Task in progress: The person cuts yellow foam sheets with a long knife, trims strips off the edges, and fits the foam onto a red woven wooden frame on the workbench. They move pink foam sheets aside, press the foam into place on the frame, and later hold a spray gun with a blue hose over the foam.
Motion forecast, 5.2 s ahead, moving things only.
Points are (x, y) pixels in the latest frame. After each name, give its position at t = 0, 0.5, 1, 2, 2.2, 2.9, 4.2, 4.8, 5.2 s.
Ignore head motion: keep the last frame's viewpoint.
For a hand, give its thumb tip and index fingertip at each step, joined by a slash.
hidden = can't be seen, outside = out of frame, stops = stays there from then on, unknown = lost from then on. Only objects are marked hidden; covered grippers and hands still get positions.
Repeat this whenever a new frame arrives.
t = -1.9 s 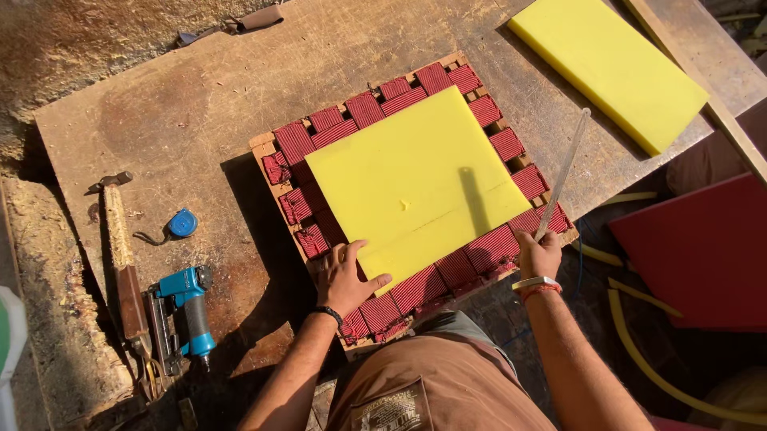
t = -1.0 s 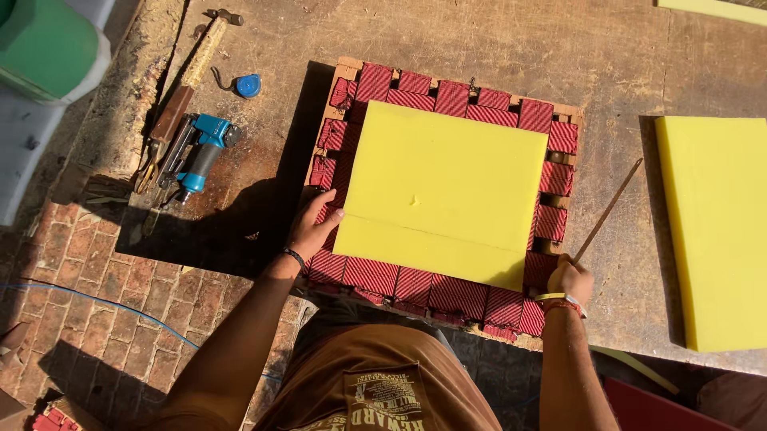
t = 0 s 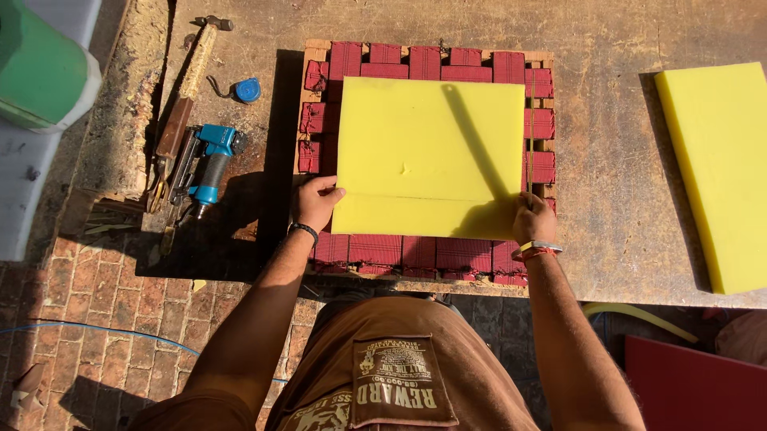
long metal cutting blade: (531, 146) (528, 150) (515, 144) (523, 150) (529, 142) (580, 280) (569, 224) (557, 220) (544, 180)
large squarish yellow foam sheet: (431, 141) (432, 141) (428, 141) (421, 137) (421, 137) (425, 147) (423, 138) (422, 137) (417, 126)
narrow yellow foam strip: (425, 217) (427, 217) (420, 217) (411, 212) (408, 211) (419, 223) (409, 209) (408, 207) (401, 192)
left hand: (346, 187)/(342, 174) (344, 187)/(340, 176) (342, 188)/(334, 175) (451, 226)/(425, 170) (449, 227)/(425, 171) (416, 237)/(416, 209) (424, 283)/(418, 258) (419, 274)/(417, 260) (423, 272)/(417, 255)
right hand: (522, 195)/(522, 190) (521, 198)/(525, 195) (516, 198)/(519, 192) (507, 206)/(503, 202) (508, 202)/(504, 198) (526, 318)/(522, 310) (548, 272)/(537, 265) (541, 263)/(530, 260) (539, 219)/(521, 211)

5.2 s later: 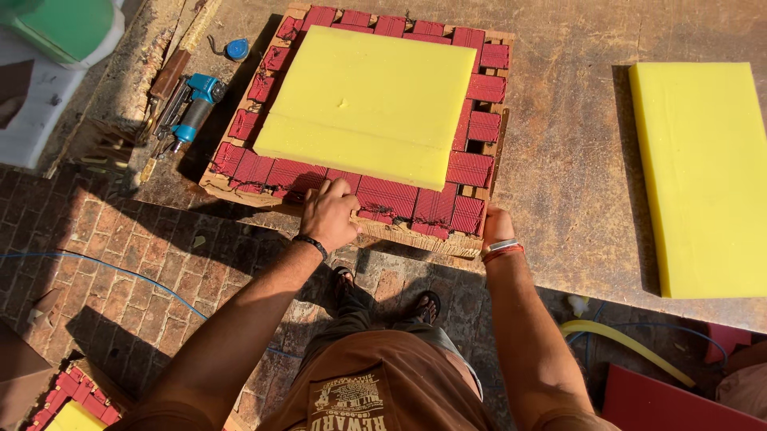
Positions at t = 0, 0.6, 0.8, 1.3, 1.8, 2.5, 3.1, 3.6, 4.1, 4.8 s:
long metal cutting blade: (496, 162) (518, 230) (554, 303) (569, 153) (533, 155) (469, 106) (559, 226) (762, 302) outside outside
large squarish yellow foam sheet: (372, 91) (440, 98) (444, 129) (422, 137) (399, 141) (398, 136) (386, 147) (386, 147) (386, 147) hidden
narrow yellow foam strip: (351, 152) (377, 147) (369, 143) (341, 135) (318, 123) (323, 125) (309, 137) (309, 137) hidden hidden
wooden frame with red woven webbing: (366, 117) (433, 131) (419, 141) (405, 147) (377, 143) (376, 150) (376, 150) (376, 150) (376, 150) hidden
rectangular yellow foam offcut: (703, 177) (703, 177) (703, 177) (703, 177) (703, 177) (703, 177) (703, 177) (718, 197) outside outside
left hand: (358, 228)/(354, 211) (329, 199)/(342, 191) (305, 171)/(319, 170) (288, 190)/(281, 168) (279, 160)/(266, 145) (319, 151)/(317, 124) (391, 193)/(399, 168) (520, 237)/(535, 221) (567, 275)/(576, 266) outside
right hand: (486, 200)/(473, 192) (477, 255)/(466, 247) (503, 313)/(487, 304) (541, 216)/(541, 207) (500, 209)/(498, 206) (456, 160)/(453, 149) (522, 275)/(523, 267) (693, 304)/(681, 314) outside/(764, 367) outside

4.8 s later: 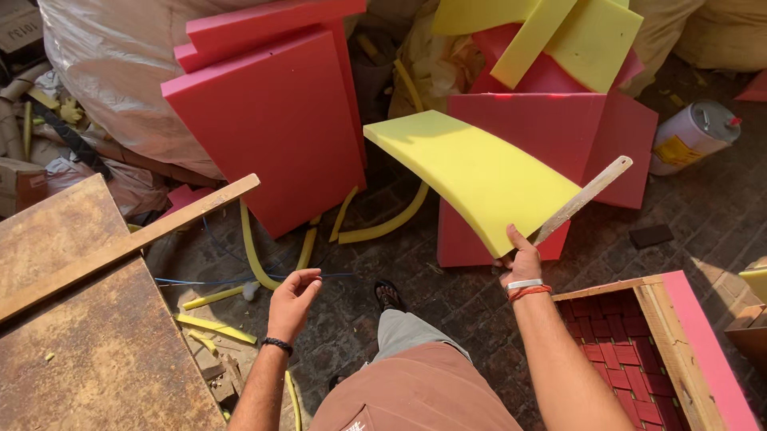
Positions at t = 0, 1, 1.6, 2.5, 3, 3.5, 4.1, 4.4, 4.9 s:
long metal cutting blade: (581, 201) (521, 2) (429, 163) (672, 371) (687, 295) (692, 210) (657, 123) (638, 89) (588, 98)
rectangular yellow foam offcut: (479, 174) (478, 31) (465, 72) stops
left hand: (318, 283)/(319, 271) (371, 201)/(365, 198) (361, 261)/(357, 255) (520, 291)/(523, 288) (581, 274)/(579, 270) (600, 205)/(599, 205) (619, 135)/(618, 139) (648, 109)/(639, 116) (603, 109)/(602, 112)
right hand: (511, 225)/(507, 228) (496, 55)/(494, 57) (444, 202)/(442, 202) (630, 393)/(624, 397) (662, 323)/(651, 318) (670, 241)/(662, 239) (656, 156)/(647, 156) (642, 122)/(642, 112) (620, 98)/(615, 106)

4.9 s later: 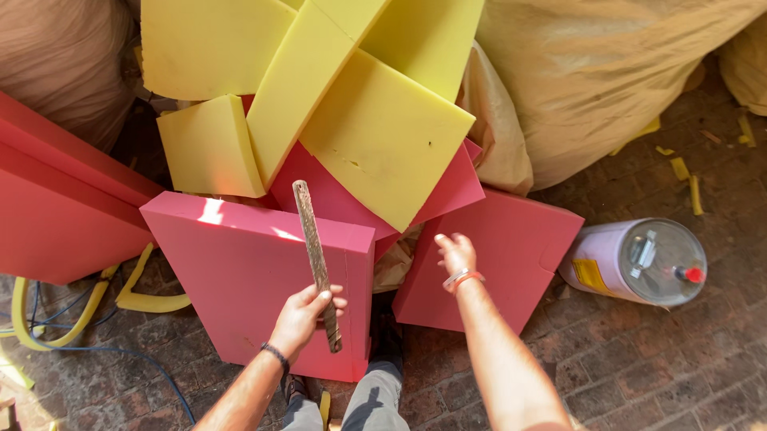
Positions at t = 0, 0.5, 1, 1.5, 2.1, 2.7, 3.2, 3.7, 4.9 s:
long metal cutting blade: (316, 263) (293, 298) (293, 248) (256, 227) (170, 311) outside outside outside outside
thick pink foam slab: (383, 198) (387, 189) (410, 138) outside hidden outside outside outside outside
left hand: (326, 293)/(338, 290) (303, 323)/(315, 320) (287, 284)/(303, 285) (257, 250)/(277, 247) (176, 326)/(196, 316) outside outside outside outside
right hand: (437, 237)/(453, 233) (445, 188)/(447, 187) (454, 157)/(474, 133) outside outside outside outside outside outside

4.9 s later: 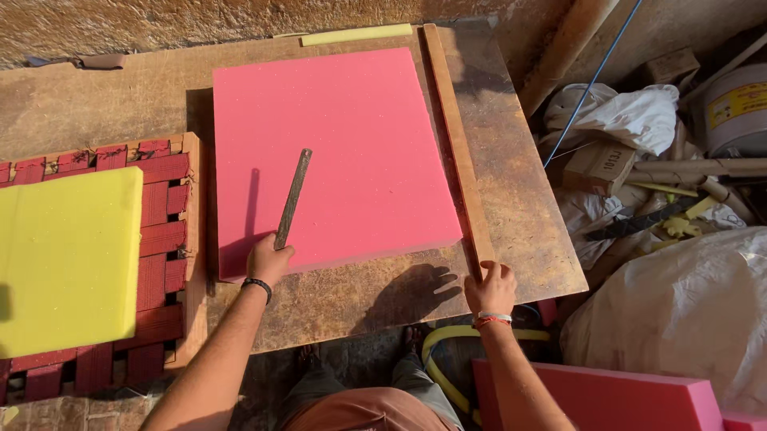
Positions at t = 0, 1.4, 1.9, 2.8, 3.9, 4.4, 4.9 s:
long metal cutting blade: (291, 204) (256, 234) (244, 234) (255, 296) (222, 267) (240, 252) (314, 238)
thick pink foam slab: (332, 158) (357, 187) (352, 189) (467, 171) (372, 192) stops
long wooden slat: (465, 186) (490, 180) stops
left hand: (291, 246)/(284, 241) (275, 277)/(270, 263) (258, 280)/(256, 263) (296, 303)/(293, 288) (248, 312)/(254, 307) (252, 295)/(259, 292) (336, 271)/(337, 263)
right hand: (470, 275)/(487, 259) (447, 274)/(453, 289) (451, 261)/(443, 276) (388, 232)/(390, 232) (467, 266)/(492, 263) (471, 264)/(482, 257) (415, 268)/(423, 248)

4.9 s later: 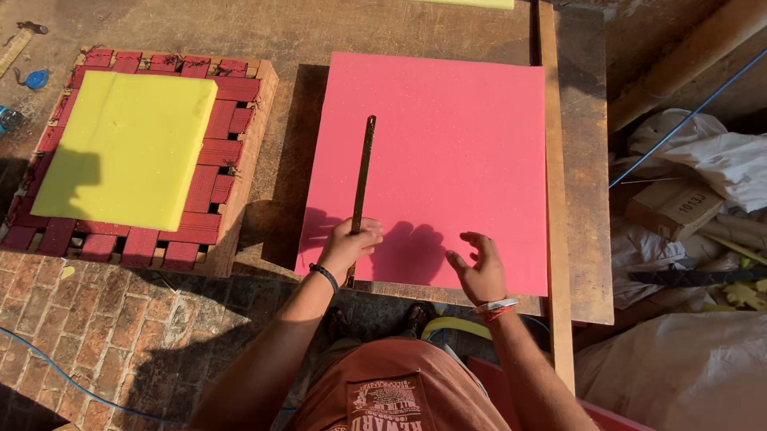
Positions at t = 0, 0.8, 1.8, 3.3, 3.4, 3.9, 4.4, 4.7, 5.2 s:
narrow yellow foam strip: (72, 141) (72, 141) (72, 141) (72, 141) (72, 141) (72, 141) (72, 141) (72, 141) (99, 154)
metal spray gun with blue hose: hidden hidden hidden outside outside outside outside (134, 175) (214, 193)
left hand: (373, 232)/(376, 224) (391, 279)/(384, 242) (153, 311)/(165, 263) outside outside outside outside (40, 216)/(41, 164) (113, 195)/(126, 188)
right hand: (450, 252)/(464, 235) (549, 262)/(560, 254) (185, 245)/(173, 265) (41, 162)/(39, 166) (25, 165)/(27, 170) outside/(4, 206) outside/(15, 208) (90, 230)/(122, 206) (167, 245)/(204, 217)

